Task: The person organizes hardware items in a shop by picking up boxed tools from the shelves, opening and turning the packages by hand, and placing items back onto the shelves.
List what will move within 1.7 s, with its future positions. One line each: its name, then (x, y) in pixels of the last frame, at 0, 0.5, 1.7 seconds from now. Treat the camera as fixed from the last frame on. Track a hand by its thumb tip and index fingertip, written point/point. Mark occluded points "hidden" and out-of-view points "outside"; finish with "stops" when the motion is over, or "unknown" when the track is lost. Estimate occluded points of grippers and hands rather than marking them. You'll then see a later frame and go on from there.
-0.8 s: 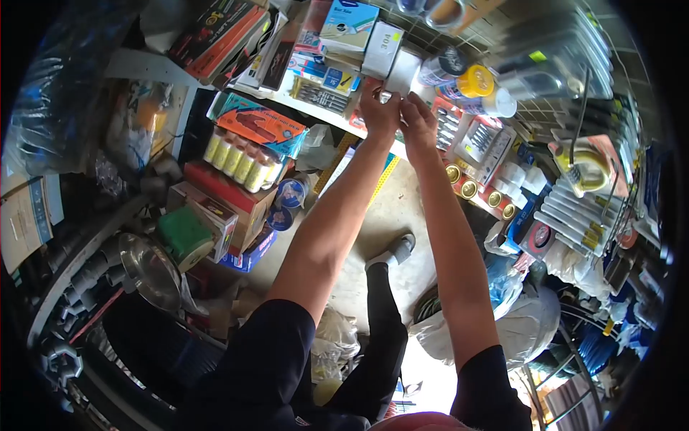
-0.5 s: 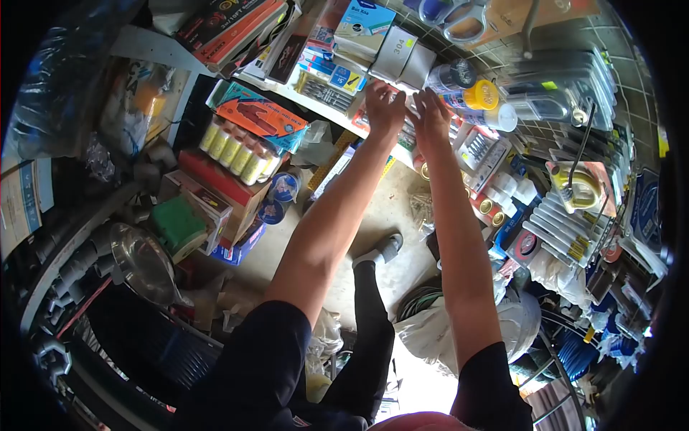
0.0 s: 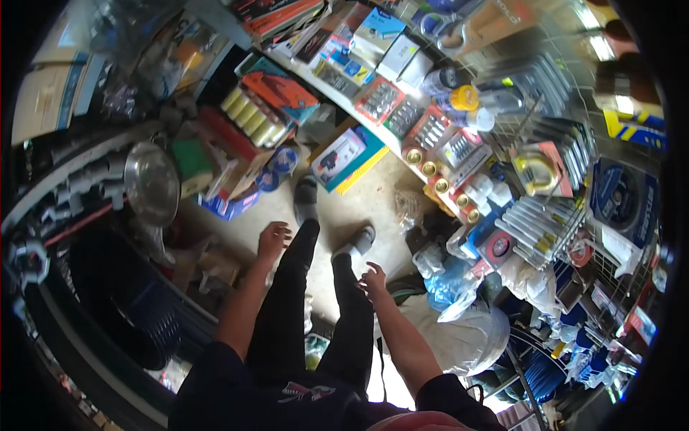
left hand: (284, 229)/(287, 225) (302, 250)/(301, 243) (368, 220)/(378, 212)
right hand: (366, 271)/(367, 263) (427, 279)/(427, 269) (443, 242)/(441, 244)

